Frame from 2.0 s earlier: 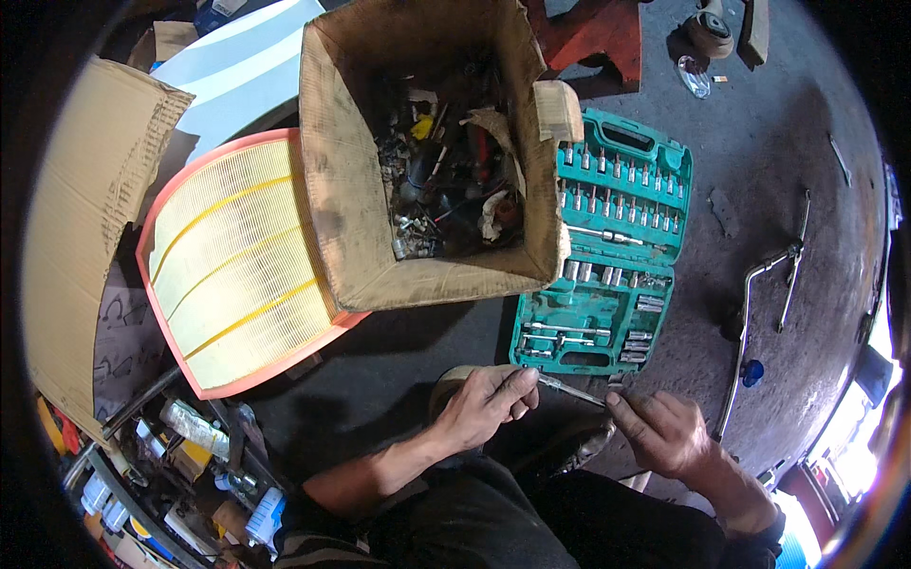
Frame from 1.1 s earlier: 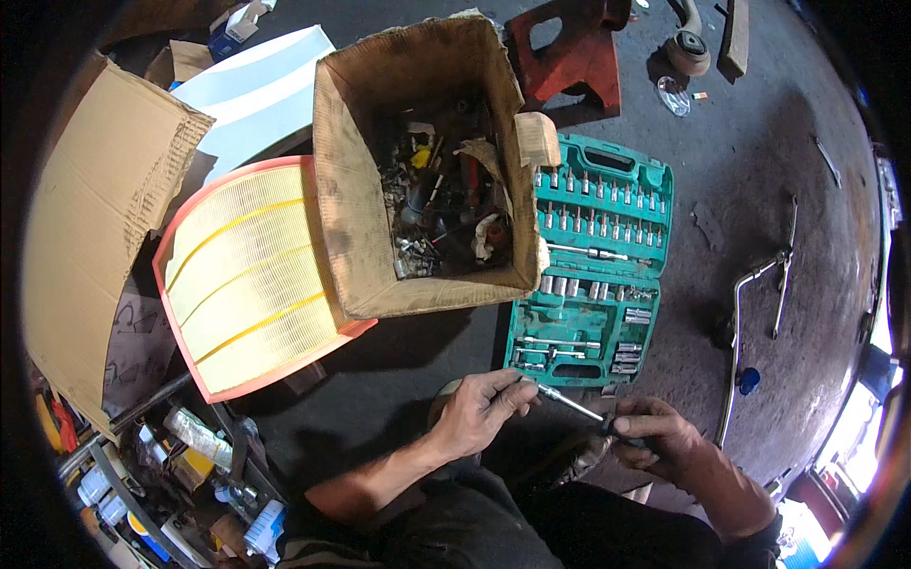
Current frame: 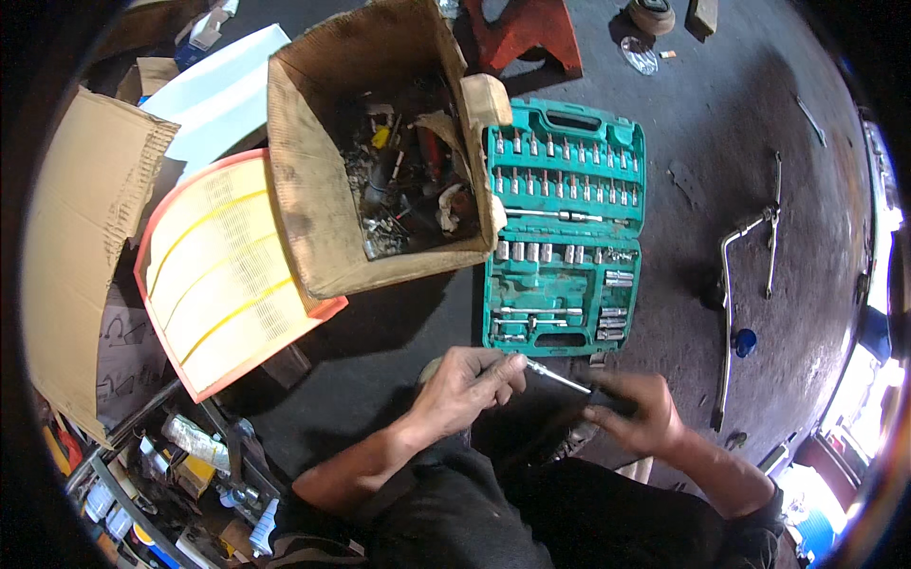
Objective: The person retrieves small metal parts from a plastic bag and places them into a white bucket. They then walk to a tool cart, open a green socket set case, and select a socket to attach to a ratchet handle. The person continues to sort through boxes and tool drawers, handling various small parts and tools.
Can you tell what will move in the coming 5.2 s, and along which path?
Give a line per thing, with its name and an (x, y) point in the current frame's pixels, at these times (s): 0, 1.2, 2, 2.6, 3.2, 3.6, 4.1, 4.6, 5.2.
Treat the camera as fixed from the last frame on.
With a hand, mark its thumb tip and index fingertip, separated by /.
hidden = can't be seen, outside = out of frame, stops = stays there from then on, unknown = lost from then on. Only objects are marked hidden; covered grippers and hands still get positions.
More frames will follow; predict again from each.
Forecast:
socket driver with black handle: (587, 391) (567, 396) (557, 388) (615, 365) (668, 272) (662, 261) (623, 281) (615, 260) (612, 261)
small metal hose clamp: (515, 360) (541, 409) (524, 383) (570, 376) (610, 274) (601, 271) (563, 295) (557, 283) (555, 285)
left hand: (520, 360)/(515, 389) (546, 430)/(564, 375) (524, 392)/(530, 377) (563, 378)/(560, 359) (393, 218)/(428, 191) (431, 208)/(464, 215) (352, 88)/(373, 89) (368, 164)/(425, 163) (339, 198)/(368, 188)
right hand: (601, 408)/(589, 385) (570, 406)/(571, 377) (568, 401)/(571, 376) (575, 392)/(597, 354) (613, 287)/(616, 270) (604, 287)/(610, 274) (570, 307)/(580, 293) (563, 296)/(571, 279) (563, 295)/(574, 281)

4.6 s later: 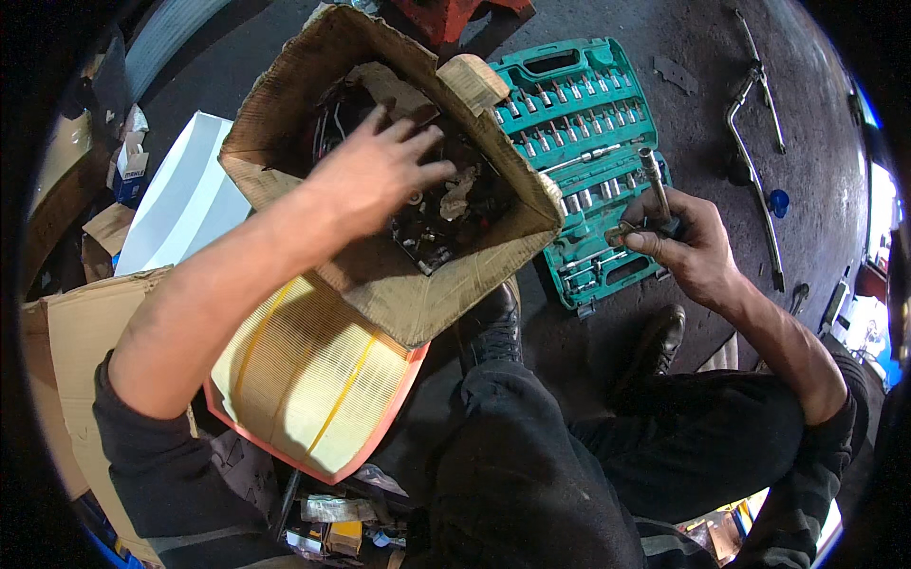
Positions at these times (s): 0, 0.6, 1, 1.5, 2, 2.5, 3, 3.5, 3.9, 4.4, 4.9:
socket driver with black handle: (660, 196) (658, 197) (662, 194) (656, 199) (661, 197) (650, 188) (676, 76) (453, 124) (529, 398) outside hidden
small metal hose clamp: (618, 236) (617, 238) (619, 236) (613, 240) (617, 235) (609, 219) (639, 111) hidden hidden hidden hidden
large open cardboard box: (78, 384) (78, 384) (78, 384) (78, 384) (78, 384) (78, 384) (78, 450) (105, 423) hidden (84, 487) hidden
left hand: (378, 194)/(431, 165) (369, 241)/(390, 217) (345, 145)/(350, 130) (374, 173)/(361, 145) (457, 279)/(463, 211) (435, 227)/(424, 190) (205, 293)/(179, 260) (221, 432)/(182, 377) unknown
right hand: (629, 248)/(627, 226) (629, 247)/(630, 227) (632, 246)/(630, 226) (626, 248)/(625, 228) (630, 243)/(631, 223) (624, 226)/(623, 210) (653, 119)/(651, 101) (456, 202)/(445, 176) (533, 460)/(540, 428) unknown

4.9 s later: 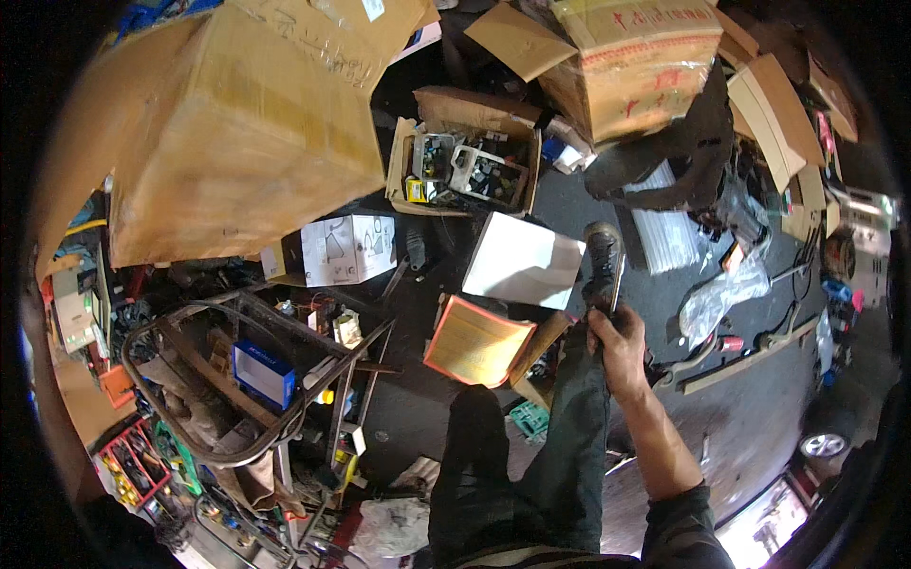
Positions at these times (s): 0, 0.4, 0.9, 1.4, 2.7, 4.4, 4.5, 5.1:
socket driver with black handle: (615, 296) (586, 225) (552, 210) (504, 213) (472, 226) stops
large open cardboard box: (242, 135) (284, 244) stops
clear plastic tub of small parts: (431, 155) (431, 155) (431, 155) (431, 155) (422, 135) (428, 151) stops
left hand: (45, 291)/(36, 307) (159, 413)/(157, 419) (536, 244)/(531, 248) (504, 237)/(503, 234) (496, 211)/(474, 221) stops
right hand: (594, 314)/(590, 312) (577, 252)/(581, 249) (554, 236)/(552, 232) (522, 222)/(514, 218) (440, 114)/(447, 111) (504, 165)/(492, 160) stops

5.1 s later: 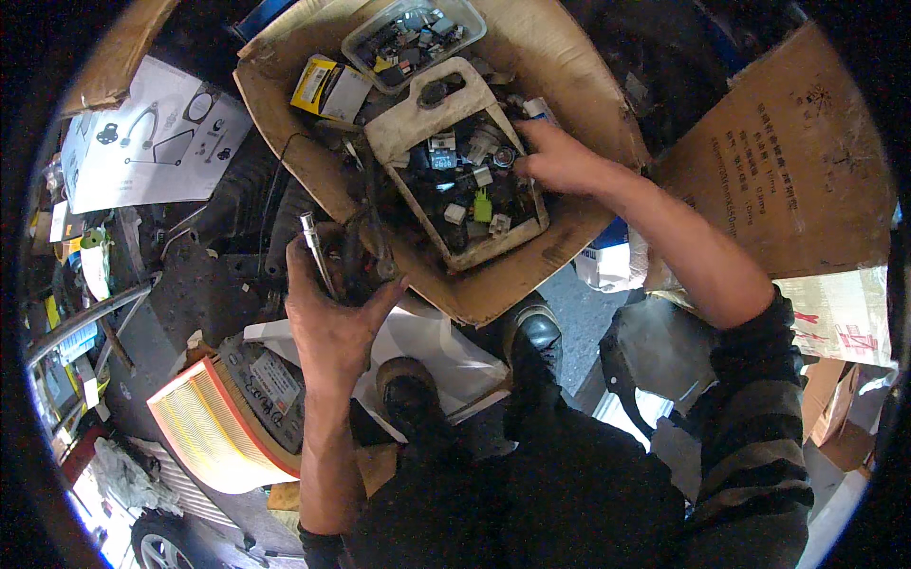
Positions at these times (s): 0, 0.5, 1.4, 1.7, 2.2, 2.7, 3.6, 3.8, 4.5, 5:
socket driver with black handle: (319, 256) (319, 258) (312, 260) (310, 259) (316, 257) (332, 252) (382, 550) hidden hidden hidden
white cut-open jug holding relays: (457, 165) (460, 147) (404, 51) (393, 39) (414, 35) (531, 130) (371, 168) (371, 168) hidden hidden
left hand: (401, 278)/(338, 232) (404, 277)/(338, 232) (397, 275)/(335, 232) (398, 274)/(331, 229) (403, 277)/(335, 230) (408, 271)/(338, 223) (266, 498)/(337, 463) unknown
right hand: (505, 166)/(486, 146) (517, 152)/(502, 131) (477, 14)/(475, 22) (472, 14)/(472, 20) (490, 8)/(491, 14) (592, 138)/(588, 120) outside/(382, 518) unknown

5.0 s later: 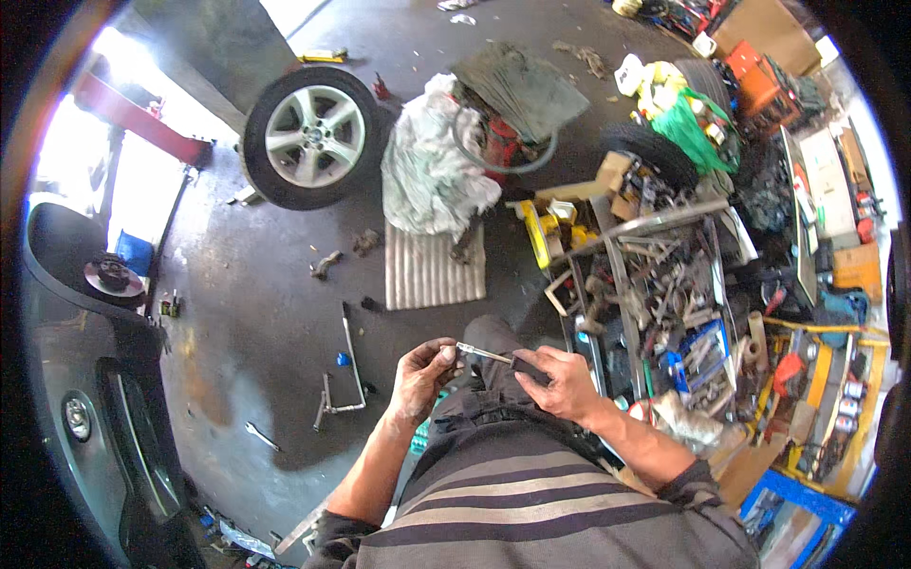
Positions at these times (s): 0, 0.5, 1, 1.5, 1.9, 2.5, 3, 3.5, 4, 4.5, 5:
socket driver with black handle: (505, 361) (393, 162) (351, 53) outside outside outside outside outside outside (716, 1) (737, 13)
small metal hose clamp: (454, 350) (351, 180) (320, 73) outside outside outside outside outside outside outside (737, 14)
left hand: (448, 352)/(453, 345) (348, 175)/(353, 182) (323, 68)/(328, 76) outside outside outside outside outside outside outside (737, 13)/(736, 14)
right hand: (520, 377)/(520, 355) (412, 173)/(405, 155) (370, 58)/(363, 46) outside outside outside outside outside outside outside/(715, 2) (737, 11)/(737, 15)

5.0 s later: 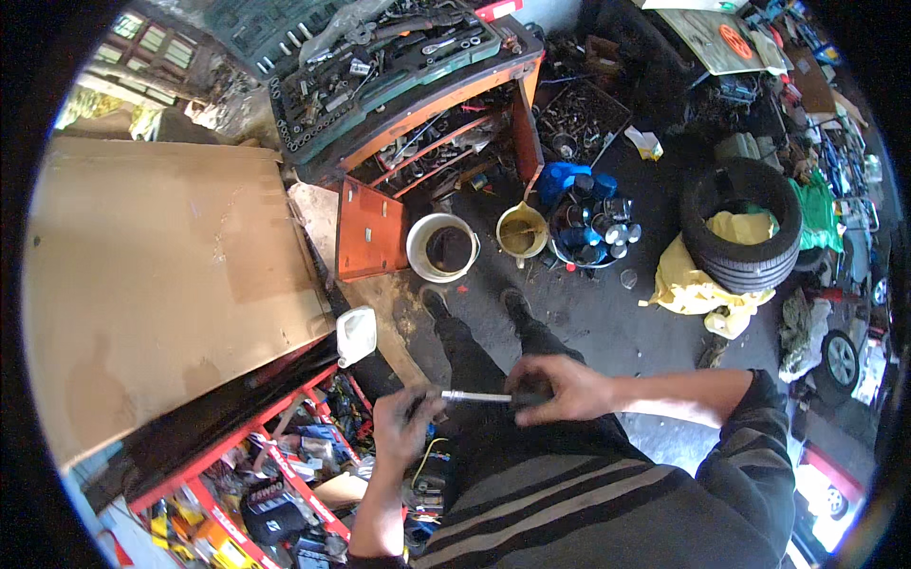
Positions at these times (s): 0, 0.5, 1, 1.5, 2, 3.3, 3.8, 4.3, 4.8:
socket driver with black handle: (498, 398) (442, 330) (458, 324) (479, 311) (489, 292) (500, 264) (502, 244) (448, 256) (375, 270)
small metal hose clamp: (434, 395) (397, 309) (432, 297) (452, 294) (458, 272) hidden (448, 195) (380, 226) (318, 247)
left hand: (440, 400)/(440, 395) (398, 312)/(401, 319) (433, 298)/(434, 301) (453, 293)/(455, 293) (461, 273)/(462, 276) (438, 120)/(437, 110) (451, 199)/(448, 187) (380, 243)/(384, 209) (318, 269)/(320, 232)
right hand: (517, 410)/(510, 387) (446, 345)/(459, 329) (462, 323)/(457, 339) (486, 307)/(487, 308) (494, 298)/(502, 293) (500, 268)/(502, 276) (501, 253)/(506, 254) (461, 283)/(469, 250) (404, 303)/(391, 256)

